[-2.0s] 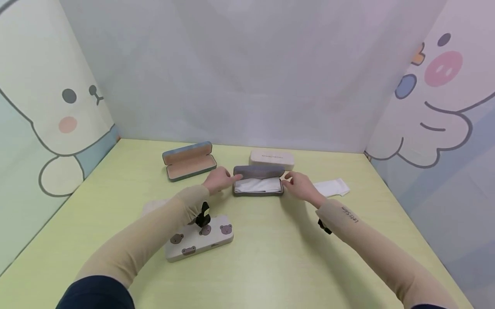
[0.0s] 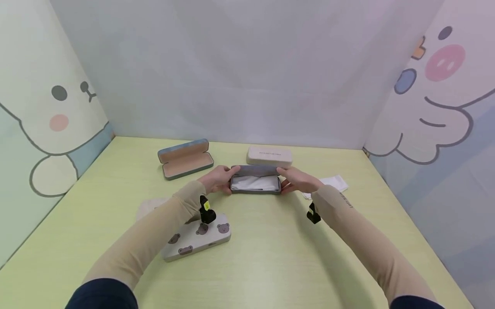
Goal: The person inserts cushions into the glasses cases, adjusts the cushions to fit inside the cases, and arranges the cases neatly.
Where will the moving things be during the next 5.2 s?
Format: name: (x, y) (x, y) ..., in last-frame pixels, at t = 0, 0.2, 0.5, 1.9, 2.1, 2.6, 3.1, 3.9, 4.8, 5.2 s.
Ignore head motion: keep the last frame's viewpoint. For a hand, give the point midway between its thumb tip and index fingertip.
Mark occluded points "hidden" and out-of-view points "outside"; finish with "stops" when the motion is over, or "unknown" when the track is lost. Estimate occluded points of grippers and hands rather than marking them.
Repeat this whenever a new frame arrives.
left hand: (236, 172) (236, 172) (236, 173) (235, 178) (236, 180) (236, 180) (236, 180) stops
right hand: (278, 171) (278, 172) (278, 174) (278, 180) (278, 181) (278, 181) (278, 182) (277, 184) (278, 189) (279, 190)

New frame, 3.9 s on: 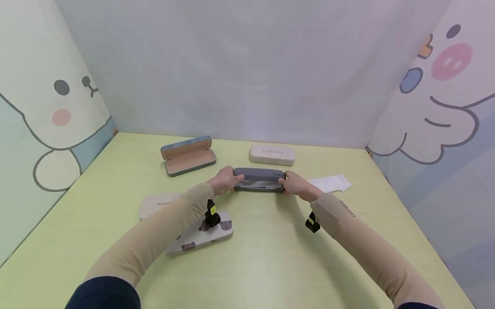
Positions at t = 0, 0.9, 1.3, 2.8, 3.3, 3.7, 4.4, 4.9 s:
dark gray glasses case: (259, 179) (259, 180) (258, 182) (266, 173) (265, 170) (264, 168) (277, 172) (277, 172)
left hand: (239, 180) (239, 181) (238, 182) (248, 173) (249, 171) (249, 172) (236, 156) (192, 140)
right hand: (280, 182) (281, 187) (282, 188) (288, 175) (290, 175) (290, 174) (281, 158) (248, 142)

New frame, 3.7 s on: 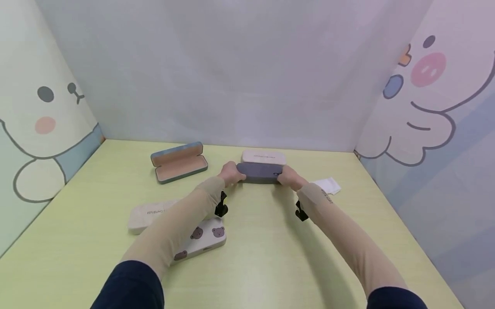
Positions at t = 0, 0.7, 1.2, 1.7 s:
dark gray glasses case: (259, 173) (274, 176) stops
left hand: (242, 176) (228, 161) (184, 146) (149, 147)
right hand: (282, 177) (272, 162) (240, 146) (216, 145)

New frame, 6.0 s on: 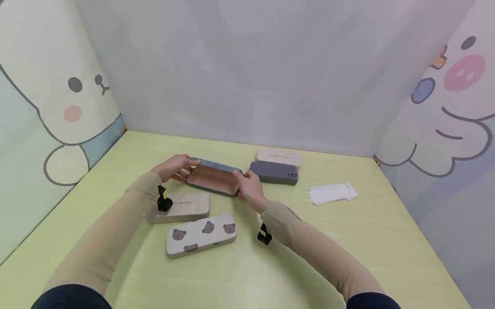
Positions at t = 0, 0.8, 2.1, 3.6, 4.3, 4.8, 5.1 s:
blue glasses case with tan lining: (214, 177) (223, 181) (250, 189) (271, 191) (273, 191) stops
left hand: (195, 165) (206, 168) (234, 177) (254, 177) (254, 174) (254, 174) (254, 169)
right hand: (236, 176) (248, 179) (278, 184) (298, 186) (301, 186) (302, 186) (311, 183)

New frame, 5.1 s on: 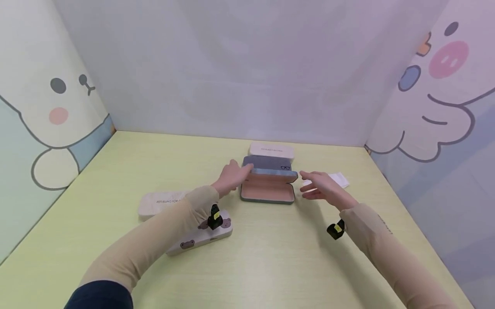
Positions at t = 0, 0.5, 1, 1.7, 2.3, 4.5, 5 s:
white cloth cushion: (336, 180) (336, 180) (336, 180) (336, 180) (343, 180) (360, 183) (369, 174)
left hand: (246, 165) (292, 149) (334, 170) (321, 187) (310, 179) (328, 183) (326, 175)
right hand: (304, 176) (325, 170) (344, 165) (350, 172) (349, 181) (365, 178) (368, 168)

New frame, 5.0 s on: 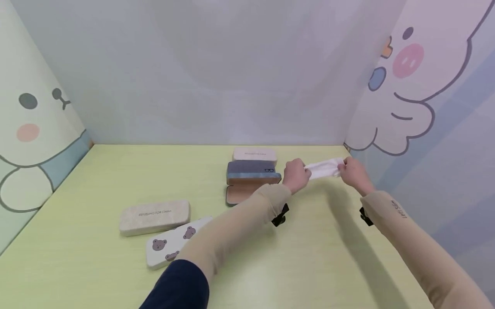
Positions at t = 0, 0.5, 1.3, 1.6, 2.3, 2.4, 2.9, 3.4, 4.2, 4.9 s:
white cloth cushion: (324, 169) (305, 161) (276, 162) (270, 166) (262, 178) (261, 178) (255, 187) (251, 189) stops
left hand: (306, 174) (287, 160) (253, 160) (246, 165) (236, 177) (236, 179) (232, 187) (229, 192) stops
right hand: (344, 165) (330, 159) (305, 161) (299, 167) (289, 180) (288, 182) (282, 191) (277, 193) stops

